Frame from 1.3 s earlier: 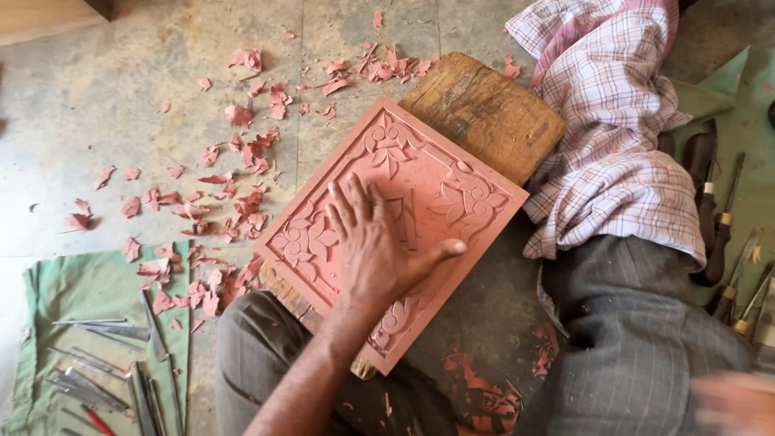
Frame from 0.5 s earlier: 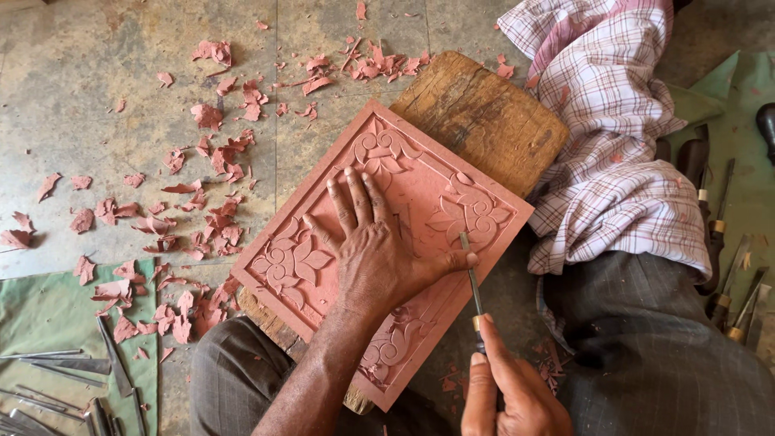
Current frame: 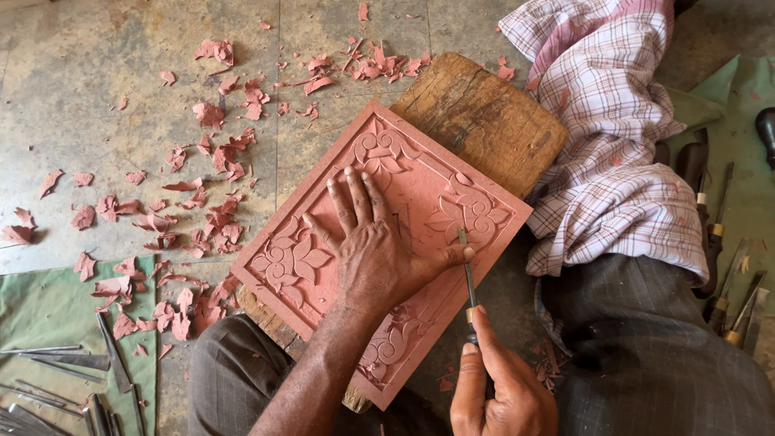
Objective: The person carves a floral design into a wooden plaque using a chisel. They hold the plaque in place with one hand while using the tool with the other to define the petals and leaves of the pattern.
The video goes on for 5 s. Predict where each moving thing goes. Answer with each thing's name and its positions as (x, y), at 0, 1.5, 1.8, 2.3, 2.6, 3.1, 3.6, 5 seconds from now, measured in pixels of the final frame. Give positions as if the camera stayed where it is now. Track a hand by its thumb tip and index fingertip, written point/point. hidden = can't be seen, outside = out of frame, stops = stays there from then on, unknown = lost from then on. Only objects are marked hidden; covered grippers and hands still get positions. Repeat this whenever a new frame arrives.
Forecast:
dark-handled chisel with brass collar: (473, 315) (477, 309) (476, 300) (476, 301) (483, 311) (479, 296) (479, 317) (474, 304)
right hand: (473, 350)/(479, 309) (479, 339)/(484, 300) (479, 330)/(482, 293) (482, 333)/(484, 294) (486, 341)/(490, 302) (483, 324)/(487, 293) (478, 350)/(483, 310) (475, 333)/(481, 298)

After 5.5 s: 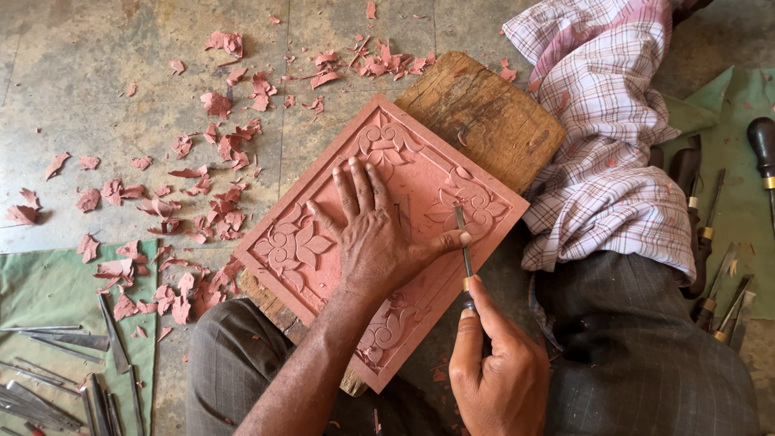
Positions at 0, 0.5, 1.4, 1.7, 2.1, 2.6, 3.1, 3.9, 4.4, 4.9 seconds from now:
dark-handled chisel with brass collar: (470, 283) (476, 302) (478, 298) (473, 283) (473, 305) (472, 304) (468, 287) (471, 280) (475, 299) (473, 281)
left hand: (467, 248)/(361, 165) (469, 261)/(362, 163) (468, 259)/(360, 164) (466, 245)/(361, 164) (466, 263)/(359, 164) (466, 264)/(357, 165) (465, 250)/(356, 163) (465, 244)/(360, 164) (470, 258)/(363, 165) (468, 245)/(360, 163)
right hand: (470, 311)/(475, 278) (476, 328)/(482, 292) (480, 327)/(484, 293) (479, 313)/(483, 278) (477, 334)/(481, 297) (472, 333)/(480, 298) (470, 316)/(474, 283) (473, 309)/(477, 275) (480, 325)/(483, 291) (479, 309)/(483, 275)

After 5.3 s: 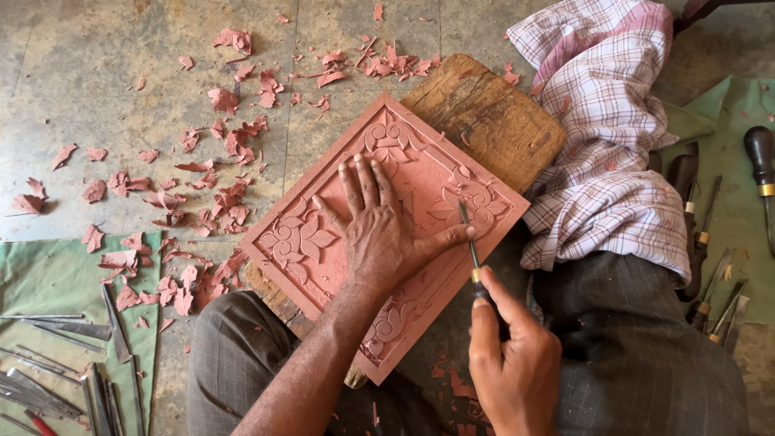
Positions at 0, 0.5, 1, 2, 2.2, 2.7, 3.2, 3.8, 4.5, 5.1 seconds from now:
dark-handled chisel with brass collar: (477, 275) (477, 297) (475, 289) (473, 277) (477, 284) (474, 277) (476, 282) (473, 273) (475, 278) (475, 282)
left hand: (471, 242)/(369, 160) (471, 263)/(369, 161) (473, 253)/(368, 161) (471, 244)/(368, 161) (472, 249)/(367, 163) (471, 243)/(367, 163) (470, 247)/(366, 160) (468, 239)/(367, 163) (470, 244)/(366, 161) (469, 248)/(363, 164)
right hand: (482, 303)/(486, 271) (479, 325)/(484, 293) (479, 317)/(484, 284) (475, 301)/(480, 270) (479, 306)/(484, 278) (475, 299)/(480, 268) (478, 304)/(480, 272) (475, 295)/(477, 264) (480, 299)/(483, 268) (479, 305)/(481, 273)

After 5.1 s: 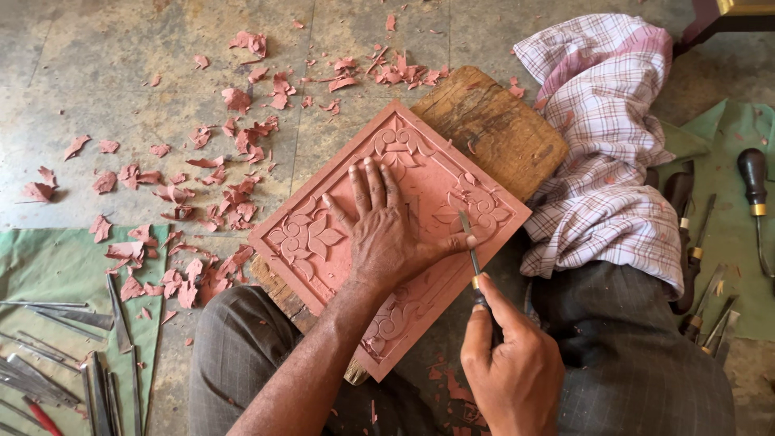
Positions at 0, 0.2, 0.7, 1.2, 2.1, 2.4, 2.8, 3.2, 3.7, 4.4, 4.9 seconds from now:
right hand: (482, 304)/(485, 274) (484, 307)/(485, 278) (480, 302)/(481, 274) (483, 303)/(486, 274) (490, 319)/(494, 292) (490, 319)/(493, 287) (484, 297)/(487, 271) (484, 316)/(487, 288) (479, 302)/(483, 274) (477, 299)/(479, 272) (478, 305)/(479, 276)

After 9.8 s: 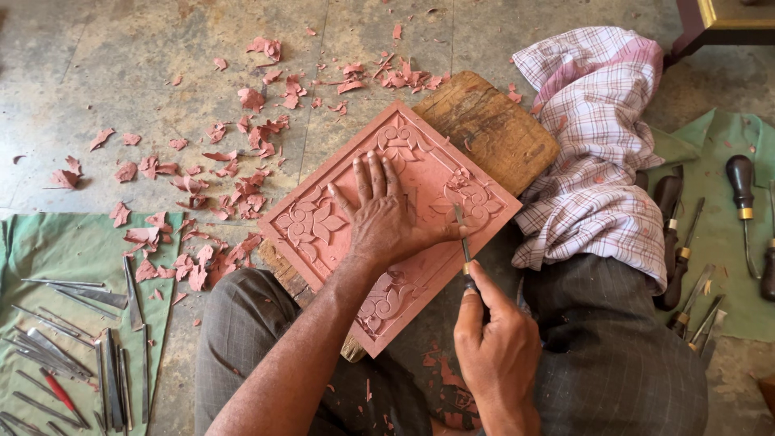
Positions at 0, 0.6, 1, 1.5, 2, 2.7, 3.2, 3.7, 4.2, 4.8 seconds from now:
pink carved plaque: (389, 228) (388, 229) (386, 228) (385, 226) (381, 227) (414, 231) (432, 239) (444, 260) (475, 289) (475, 289)
dark-handled chisel with brass collar: (467, 268) (465, 258) (462, 257) (564, 256) (558, 302) (531, 205) (537, 183) (569, 201) outside hidden
worn brown wooden board: (414, 208) (414, 208) (414, 208) (414, 208) (414, 208) (422, 220) (424, 223) (452, 248) stops
left hand: (464, 237)/(378, 160) (462, 231)/(378, 159) (458, 230)/(378, 161) (452, 190)/(400, 94) (311, 193)/(292, 173) (356, 252)/(342, 256) (388, 304)/(380, 296) (422, 342)/(406, 322) (384, 351)/(362, 324) outside/(374, 434)
right hand: (473, 289)/(474, 263) (470, 278)/(469, 255) (468, 277)/(467, 255) (568, 295)/(585, 262) (550, 334)/(548, 314) (516, 221)/(512, 229) (526, 198)/(518, 203) (554, 208)/(543, 222) outside (705, 316)/(716, 323)

